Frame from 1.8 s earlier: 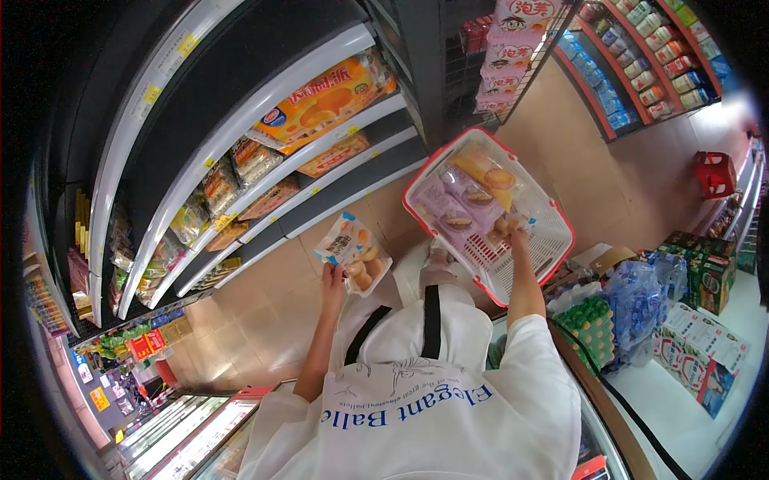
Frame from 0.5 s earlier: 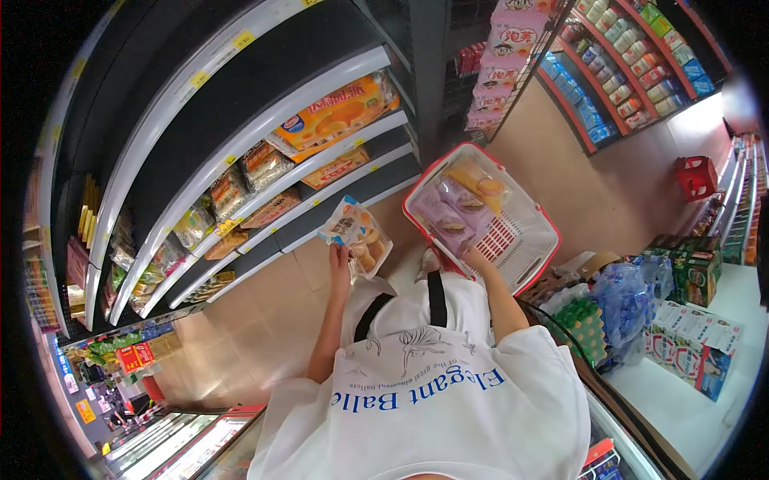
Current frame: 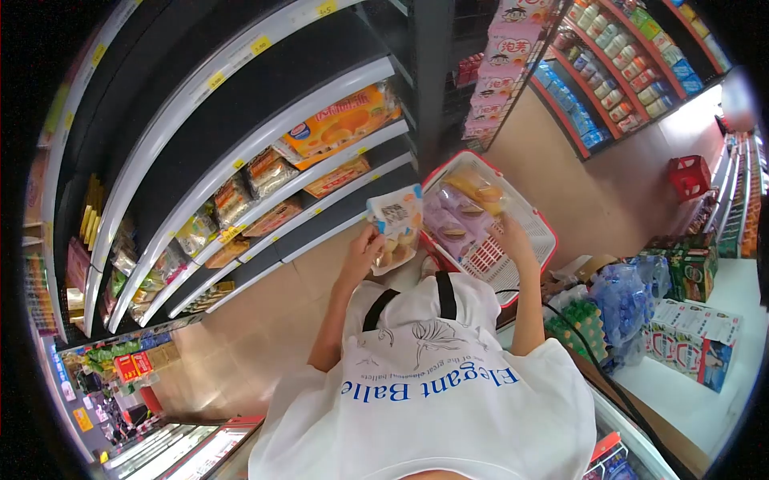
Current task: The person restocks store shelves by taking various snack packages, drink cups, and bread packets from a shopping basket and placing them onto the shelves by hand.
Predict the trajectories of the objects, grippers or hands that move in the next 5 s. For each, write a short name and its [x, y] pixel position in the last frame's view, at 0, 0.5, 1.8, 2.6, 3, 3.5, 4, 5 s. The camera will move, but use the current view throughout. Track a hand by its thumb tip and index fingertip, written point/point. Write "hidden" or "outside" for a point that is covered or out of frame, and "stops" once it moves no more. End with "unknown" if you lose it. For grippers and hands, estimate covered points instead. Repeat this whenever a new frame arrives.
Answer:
white and blue pack of small cakes: [395, 227] [485, 239] [472, 260] hidden hidden hidden hidden hidden
large orange bread bag: [339, 124] [339, 124] [339, 124] [339, 124] [339, 124] [340, 130] [337, 129] [365, 150]
left hand: [382, 238]/[380, 241] [426, 237]/[427, 233] [368, 272]/[369, 271] [265, 260]/[268, 256] [247, 265]/[253, 262] [249, 271]/[254, 268] [255, 284]/[260, 280] [279, 245]/[279, 235]
right hand: [489, 231]/[498, 215] [512, 233]/[513, 235] [492, 248]/[500, 249] [272, 216]/[272, 208] [303, 142]/[291, 124] [374, 104]/[382, 89] [364, 105]/[378, 81] [400, 113]/[407, 106]

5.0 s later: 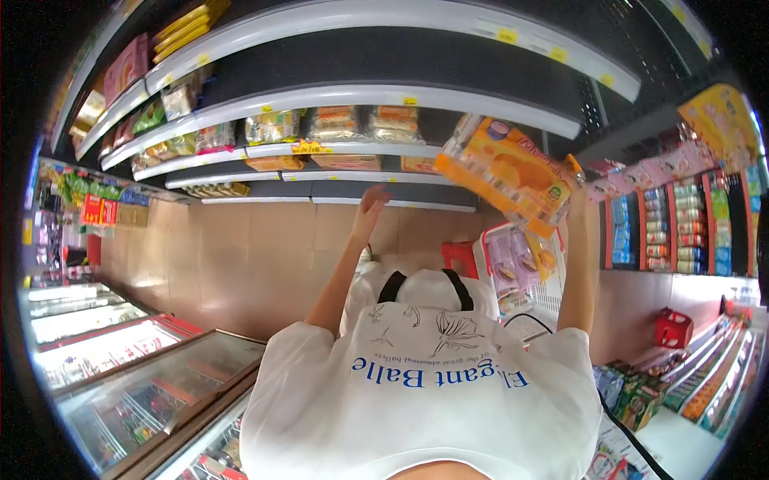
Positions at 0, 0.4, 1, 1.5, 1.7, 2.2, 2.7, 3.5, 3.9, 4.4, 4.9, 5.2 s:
large orange bread bag: [507, 173] [509, 238] [546, 274] [599, 344] [593, 346] [574, 332] [578, 306] [556, 298] [553, 298] [559, 301] stops
left hand: [383, 198]/[385, 189] [484, 199]/[472, 178] [539, 226]/[540, 218] [535, 255]/[538, 254] [484, 244]/[486, 242] [429, 243]/[431, 242] [412, 247]/[414, 245] [410, 254]/[412, 253] [452, 231]/[456, 225] outside [215, 371]/[189, 377] [309, 187]/[312, 174]
right hand: [564, 174]/[565, 169] [571, 242]/[569, 236] [581, 319]/[592, 302] [614, 360]/[627, 366] [605, 357]/[621, 360] [594, 325]/[609, 316] [586, 300]/[601, 285] [556, 295]/[571, 281] [553, 294]/[570, 275] [484, 231]/[487, 218] [414, 129]/[431, 122] [391, 112]/[411, 107]

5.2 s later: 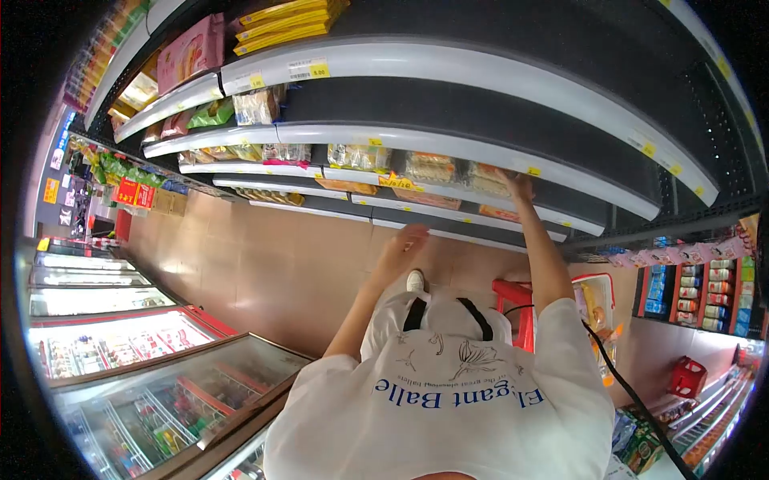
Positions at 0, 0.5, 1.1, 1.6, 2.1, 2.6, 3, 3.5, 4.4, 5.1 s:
clear and orange rice cracker bag: [490, 180] [493, 186] [535, 231] [557, 268] [588, 326] [576, 403] [588, 386] [585, 385] [573, 367] [570, 367]
clear and orange rice cracker bag: [430, 168] [437, 171] [451, 177] [506, 220] [554, 272] [547, 301] [554, 291] [551, 294] [541, 294] [599, 341]
left hand: [423, 243]/[426, 229] [423, 162]/[407, 149] [447, 166]/[446, 160] [484, 236]/[491, 208] [541, 277]/[541, 251] [542, 295]/[535, 288] [544, 296]/[543, 282] [541, 299]/[541, 284] [531, 300]/[529, 285] [587, 342]/[596, 317]
right hand: [498, 166]/[513, 161] [507, 174]/[508, 171] [531, 246]/[541, 239] [553, 294]/[572, 280] [576, 347]/[593, 335] [569, 402]/[568, 407] [570, 381]/[572, 395] [583, 375]/[584, 388] [564, 363]/[568, 370] [623, 368]/[624, 359]

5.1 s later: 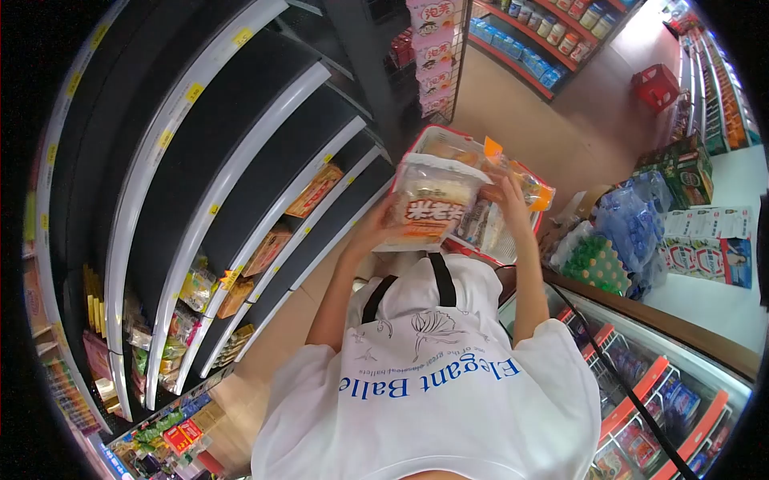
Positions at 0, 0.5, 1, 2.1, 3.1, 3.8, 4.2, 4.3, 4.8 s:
clear and orange rice cracker bag: [431, 204] [518, 229] [522, 230] [515, 225] hidden hidden hidden hidden hidden
yellow custard pie bag: [198, 286] [198, 286] [198, 286] [198, 286] [198, 286] [205, 292] [197, 303] [199, 305] [226, 298]
left hand: [405, 227]/[397, 194] [479, 226]/[482, 200] [394, 242]/[396, 238] [371, 282]/[371, 277] [285, 311]/[283, 307] [194, 298]/[193, 295] [189, 311]/[192, 306] [192, 316]/[195, 310] [215, 313]/[223, 304]
right hand: [499, 188]/[500, 174] [537, 242]/[547, 223] [533, 233]/[546, 238] [495, 238]/[510, 231] [378, 240]/[376, 230] [299, 313]/[299, 306] [263, 296]/[259, 291] [247, 299]/[243, 289] [229, 316]/[233, 287]

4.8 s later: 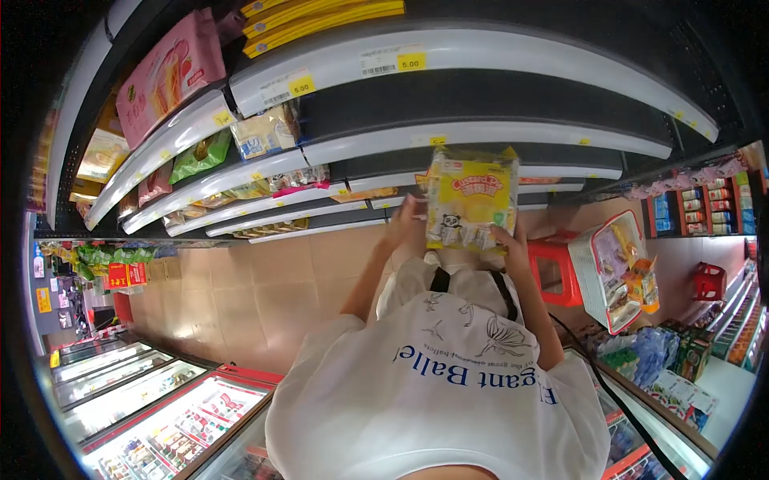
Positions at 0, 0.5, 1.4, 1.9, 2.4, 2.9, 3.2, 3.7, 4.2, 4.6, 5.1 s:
yellow custard pie bag: [471, 202] [516, 224] [526, 215] [522, 221] [544, 230] [627, 253] [632, 245] [639, 245] hidden hidden hidden
yellow custard pie bag: hidden hidden [438, 183] [442, 192] [463, 191] [516, 205] [539, 215] [574, 231] [624, 248] [612, 250] [613, 250]
left hand: [407, 197]/[412, 195] [404, 131]/[395, 121] [425, 202]/[417, 175] [432, 220]/[424, 184] [462, 214]/[457, 187] [528, 226]/[519, 206] [560, 240]/[546, 219] [596, 256]/[587, 234] [635, 251]/[632, 224] [550, 259]/[544, 254] [497, 289]/[494, 288]
right hand: [495, 230]/[508, 205] [534, 258]/[547, 236] [546, 249]/[553, 232] [543, 254]/[550, 233] [562, 261]/[566, 246] [630, 276]/[628, 269] [637, 263]/[638, 260] [633, 261]/[635, 261] [638, 278]/[642, 269] [622, 277]/[626, 272] [610, 289]/[605, 290]

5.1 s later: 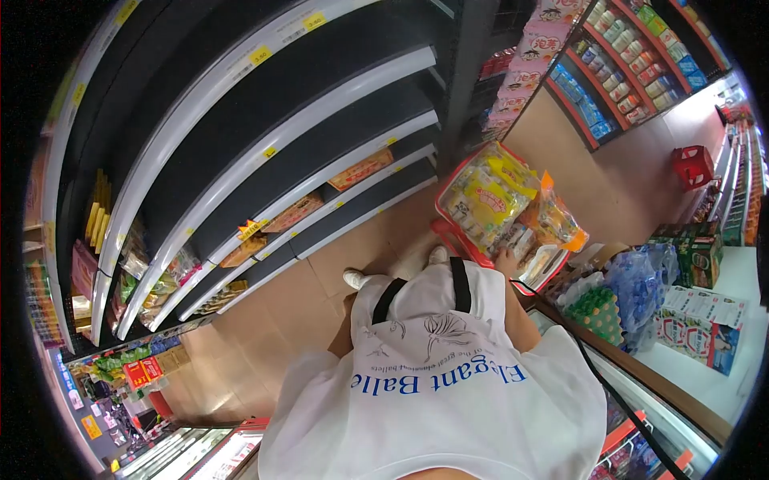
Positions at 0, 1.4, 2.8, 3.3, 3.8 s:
yellow custard pie bag: hidden [498, 181] [414, 224] [254, 235] [206, 243]
yellow custard pie bag: [489, 198] [436, 212] [232, 230] hidden hidden
left hand: [363, 293]/[365, 292] [411, 225]/[411, 215] [200, 238]/[204, 234] [189, 238]/[192, 233] [193, 252]/[196, 246]
right hand: [503, 244]/[500, 247] [478, 215]/[478, 209] [417, 241]/[428, 235] [265, 247]/[273, 230] [206, 227]/[212, 215]

